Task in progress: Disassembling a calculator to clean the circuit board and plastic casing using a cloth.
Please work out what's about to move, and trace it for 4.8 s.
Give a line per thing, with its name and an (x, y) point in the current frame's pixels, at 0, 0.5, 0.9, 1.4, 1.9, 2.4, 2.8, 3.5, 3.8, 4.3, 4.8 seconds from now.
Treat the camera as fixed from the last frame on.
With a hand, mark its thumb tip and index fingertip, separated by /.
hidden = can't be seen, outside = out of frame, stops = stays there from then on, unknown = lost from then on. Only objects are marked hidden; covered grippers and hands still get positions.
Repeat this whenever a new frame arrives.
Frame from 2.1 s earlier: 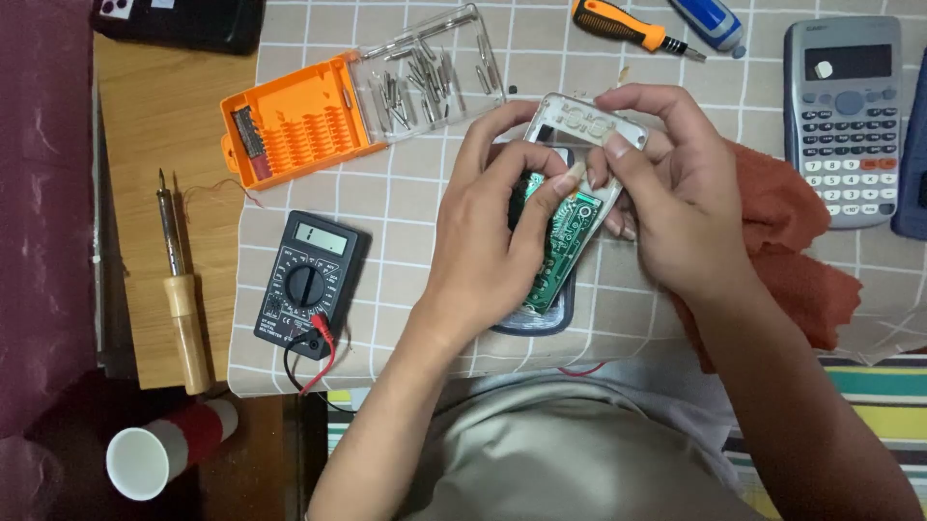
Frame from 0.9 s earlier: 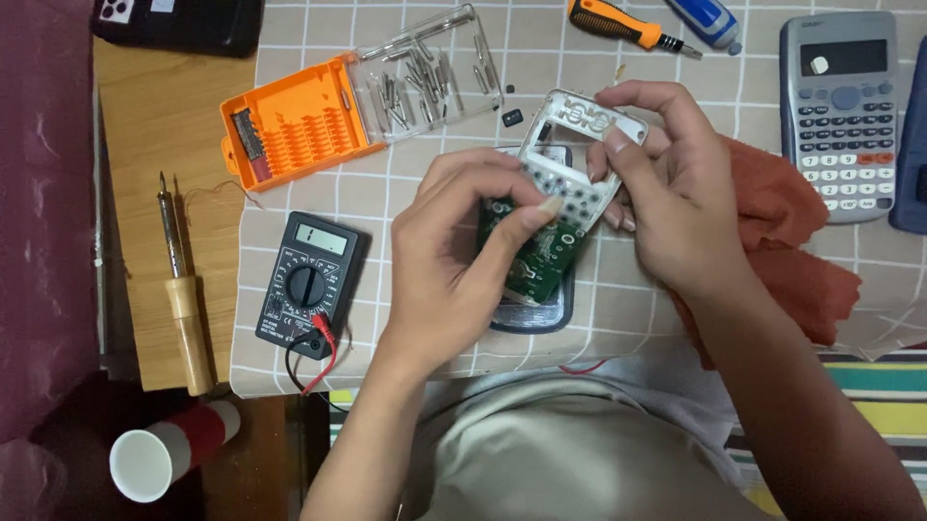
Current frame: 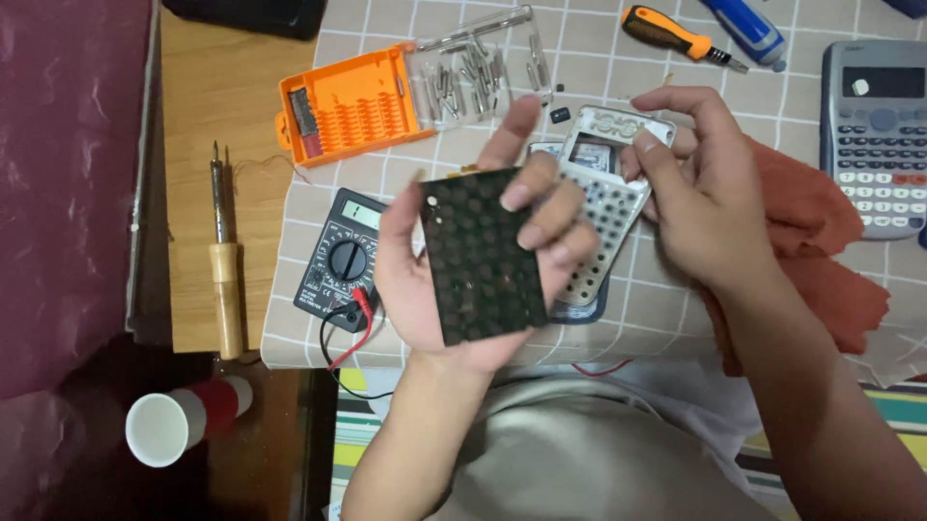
green circuit board: (482, 256) (488, 286) (480, 276) (452, 101) hidden hidden hidden hidden hidden hidden hidden
white perforated calculator casing: (597, 205) (544, 220) (629, 179) stops
rust-orange cloth: (804, 246) (804, 246) (760, 243) (814, 205) outside outside outside outside outside outside outside
left hand: (417, 183)/(533, 111) (409, 183)/(567, 92) (386, 211)/(475, 134) outside unknown
right hand: (639, 137)/(635, 109) (638, 142)/(626, 125) (757, 225)/(828, 149) outside unknown

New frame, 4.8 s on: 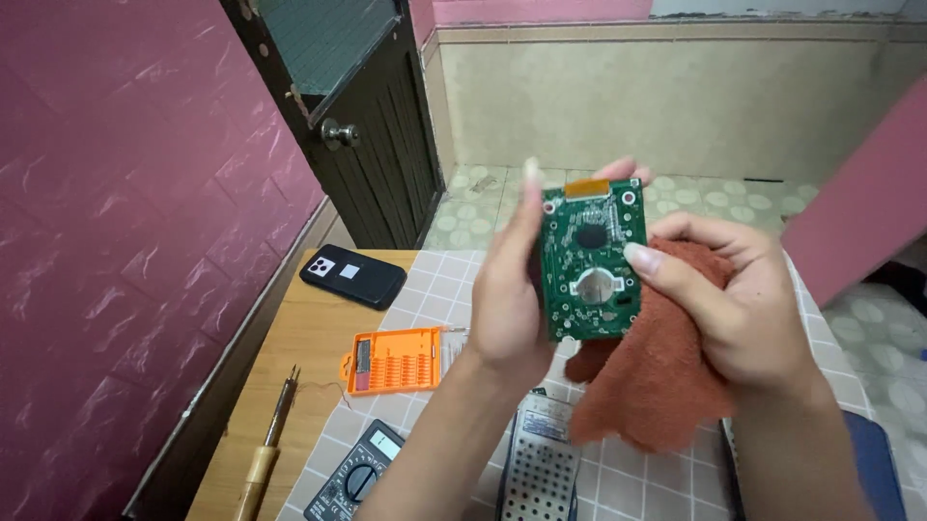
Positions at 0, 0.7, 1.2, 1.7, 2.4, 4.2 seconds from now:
green circuit board: (594, 260) (602, 270) (576, 269) (497, 249) (493, 247) (595, 301)
rust-orange cloth: (655, 355) (668, 276) (632, 275) (583, 334) (567, 305) (737, 364)
left hand: (527, 169)/(632, 163) (565, 196)/(656, 150) (523, 198)/(618, 146) (419, 190)/(513, 135) (414, 195)/(505, 130) (516, 205)/(672, 184)
right hand: (633, 251)/(632, 272) (611, 267)/(651, 204) (585, 302)/(623, 217) (550, 348)/(563, 278) (554, 326)/(559, 253) (765, 299)/(784, 247)

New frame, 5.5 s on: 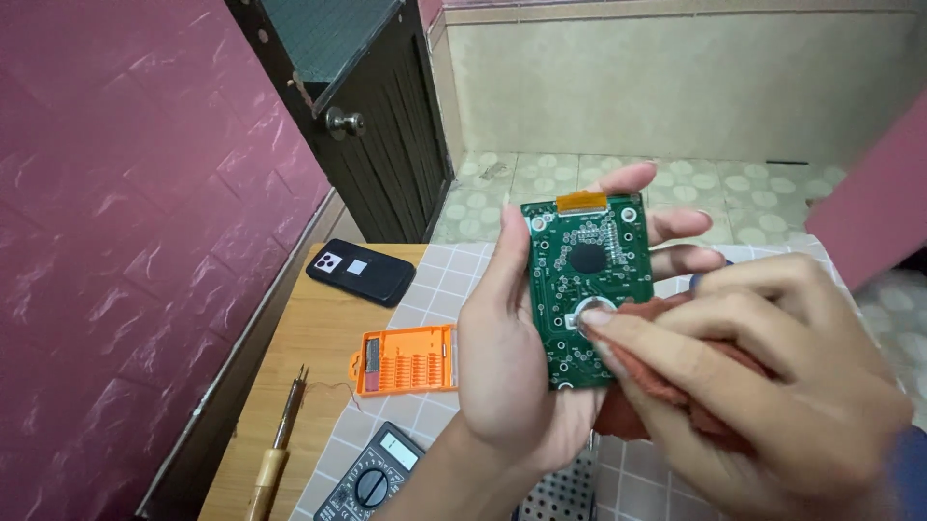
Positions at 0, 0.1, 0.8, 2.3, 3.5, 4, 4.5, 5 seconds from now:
green circuit board: (589, 289) (585, 290) (587, 293) (614, 292) (610, 284) (614, 283) (580, 273) (575, 273)
rust-orange cloth: (666, 369) (663, 367) (675, 385) (686, 392) (683, 381) (686, 381) (716, 389) (701, 400)
left hand: (515, 197)/(648, 175) (510, 197)/(638, 173) (511, 200)/(644, 171) (555, 204)/(674, 180) (557, 198)/(654, 185) (564, 195)/(660, 184) (509, 181)/(632, 152) (505, 185)/(631, 140)
right hand: (603, 344)/(601, 324) (606, 340)/(594, 317) (621, 359)/(620, 309) (617, 334)/(631, 318) (614, 317)/(636, 310) (626, 315)/(645, 305) (728, 280)/(746, 280) (675, 313)/(688, 304)

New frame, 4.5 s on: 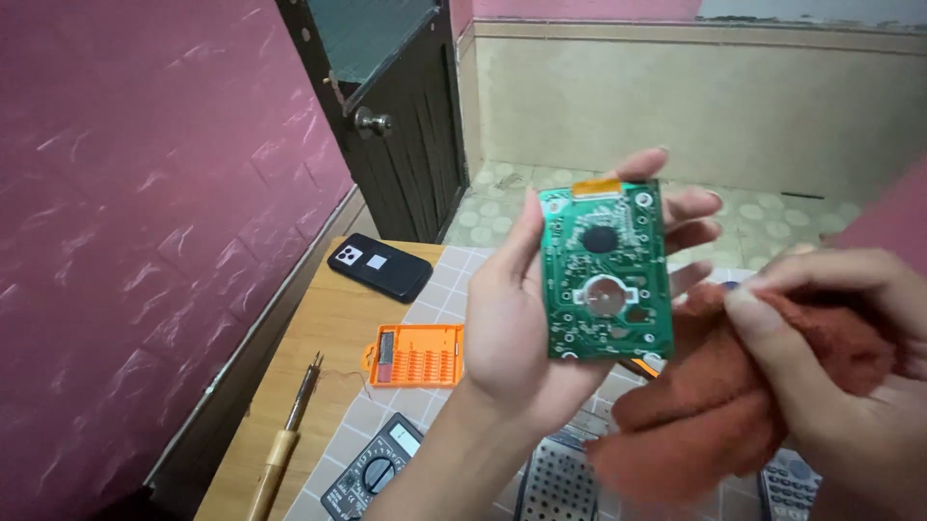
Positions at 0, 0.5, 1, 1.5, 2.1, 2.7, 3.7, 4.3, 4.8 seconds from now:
green circuit board: (604, 271) (600, 270) (616, 278) (619, 278) (590, 264) (598, 276) (598, 272) (584, 273) (558, 262)
rust-orange cloth: (724, 391) (710, 398) (688, 429) (704, 411) (723, 418) (664, 391) (669, 422) (638, 411) (611, 389)
left hand: (544, 181)/(662, 162) (542, 184)/(661, 151) (548, 187)/(680, 166) (555, 186)/(683, 171) (509, 187)/(625, 151) (530, 191)/(651, 165) (529, 194)/(627, 150) (507, 199)/(608, 158) (482, 195)/(573, 155)
right hand: (743, 289)/(760, 290) (691, 316)/(704, 308) (656, 336)/(653, 362) (689, 295)/(685, 341) (713, 339)/(728, 323) (688, 397)/(657, 345) (651, 371)/(650, 334) (624, 385)/(598, 360) (581, 386)/(554, 350)

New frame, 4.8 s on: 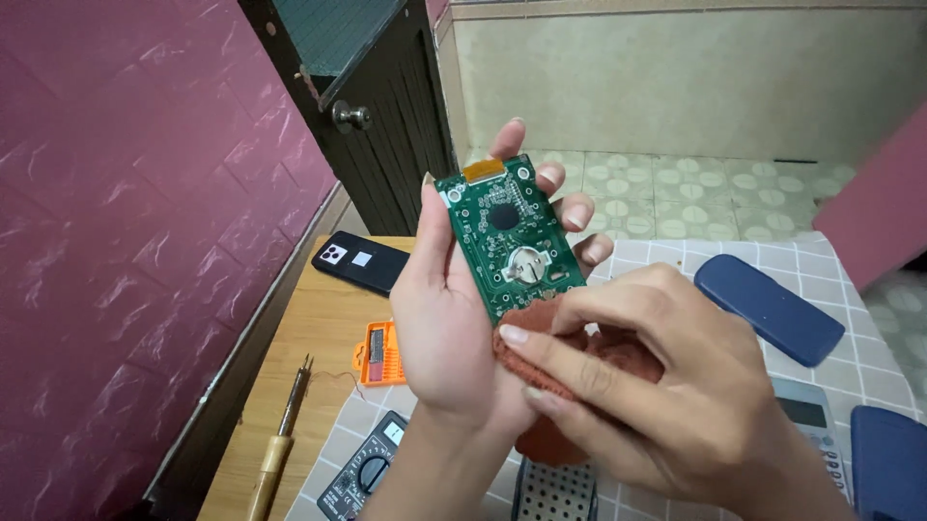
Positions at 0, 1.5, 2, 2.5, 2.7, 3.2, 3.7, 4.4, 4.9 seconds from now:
green circuit board: (517, 245) (560, 269) (534, 269) (592, 280) (616, 285) (628, 277) (624, 271) (620, 264) (625, 276)
rust-orange cloth: (572, 373) (665, 356) (590, 343) (683, 349) (703, 334) (698, 334) (711, 329) (691, 297) (704, 365)
left hand: (433, 180)/(522, 130) (478, 188)/(580, 147) (450, 198)/(550, 160) (514, 183)/(652, 151) (557, 190)/(698, 158) (577, 183)/(718, 149) (659, 220)/(722, 161) (561, 177)/(670, 146) (583, 183)/(576, 295)
right hand: (542, 372)/(513, 337) (678, 248)/(689, 238) (565, 343)/(548, 304) (727, 249)/(750, 234) (674, 278)/(712, 214) (739, 241)/(823, 173) (700, 269)/(760, 214) (696, 188)/(749, 149) (719, 197)/(733, 216)

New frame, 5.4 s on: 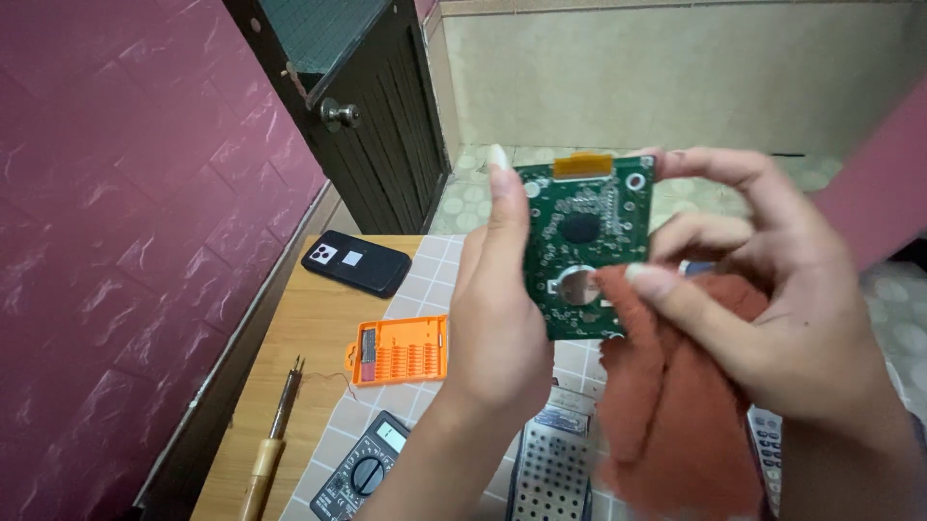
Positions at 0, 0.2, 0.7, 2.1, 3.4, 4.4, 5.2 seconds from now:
green circuit board: (582, 252) (570, 244) (605, 262) (468, 459) (462, 457) (510, 466) (433, 401)
rust-orange cloth: (681, 384) (674, 402) (664, 379) outside outside (658, 515) (646, 452)
left hand: (497, 166)/(573, 187) (494, 156)/(634, 160) (540, 167)/(654, 177) (465, 445)/(458, 421) (478, 493)/(436, 451) (489, 487)/(471, 467) (411, 419)/(393, 397)
right hand: (637, 269)/(667, 164) (627, 306)/(630, 188) (641, 278)/(669, 205) (667, 493)/(654, 441) (603, 438)/(609, 399) (632, 394)/(641, 390) (676, 311)/(692, 291)

